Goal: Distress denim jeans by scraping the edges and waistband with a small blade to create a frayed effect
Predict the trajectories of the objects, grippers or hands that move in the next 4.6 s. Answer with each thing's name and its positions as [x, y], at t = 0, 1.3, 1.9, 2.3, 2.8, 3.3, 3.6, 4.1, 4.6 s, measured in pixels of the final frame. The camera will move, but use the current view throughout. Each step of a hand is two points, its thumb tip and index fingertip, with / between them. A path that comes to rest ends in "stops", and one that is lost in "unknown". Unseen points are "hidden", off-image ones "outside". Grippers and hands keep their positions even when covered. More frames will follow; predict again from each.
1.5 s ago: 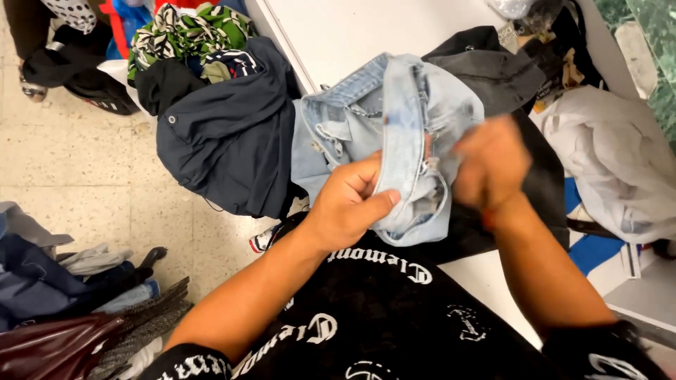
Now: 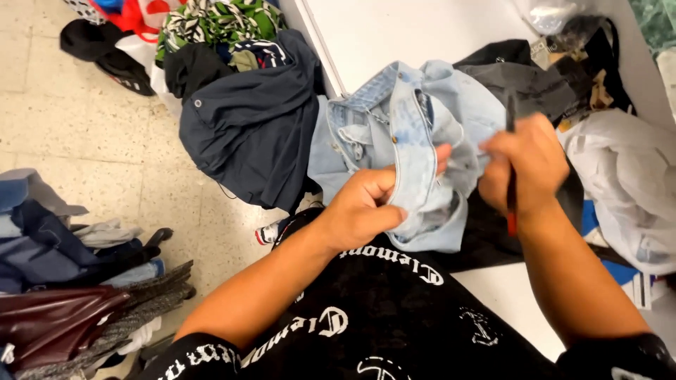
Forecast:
light blue denim jeans: [407, 150] [428, 142] [456, 146] [452, 140] [468, 137] [468, 130] [466, 130] stops
metal blade with red end: [511, 164] [483, 207] [597, 196] [590, 227] [639, 248] [627, 227] [628, 223] outside [614, 218]
left hand: [409, 216]/[444, 180] [413, 212]/[437, 196] [492, 196]/[501, 184] [480, 190]/[485, 173] [501, 207]/[515, 190] [495, 197]/[512, 182] [495, 200]/[511, 182] [478, 185]/[489, 171] [485, 190]/[496, 174]
right hand: [478, 165]/[501, 163] [448, 212]/[462, 188] [547, 178]/[571, 177] [557, 214]/[552, 196] [571, 217]/[546, 211] [565, 204]/[536, 201] [557, 199]/[531, 204] [668, 180]/[649, 175] [538, 191]/[518, 194]

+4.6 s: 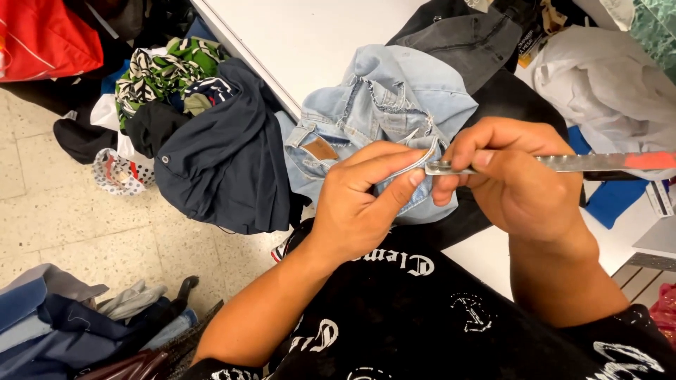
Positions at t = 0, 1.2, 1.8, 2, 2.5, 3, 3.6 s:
metal blade with red end: [552, 164] [543, 155] [590, 103] [552, 159] [528, 144] [576, 123] [463, 194]
left hand: [420, 175]/[428, 154] [415, 172]/[421, 152] [408, 168]/[415, 152] [410, 165]/[418, 150] [408, 168]/[417, 151] [402, 166]/[411, 150] [402, 170]/[411, 156]
right hand: [475, 157]/[457, 167] [467, 153]/[450, 166] [528, 96]/[506, 98] [474, 150]/[460, 159] [458, 148]/[444, 160] [526, 96]/[502, 97] [424, 147]/[430, 166]

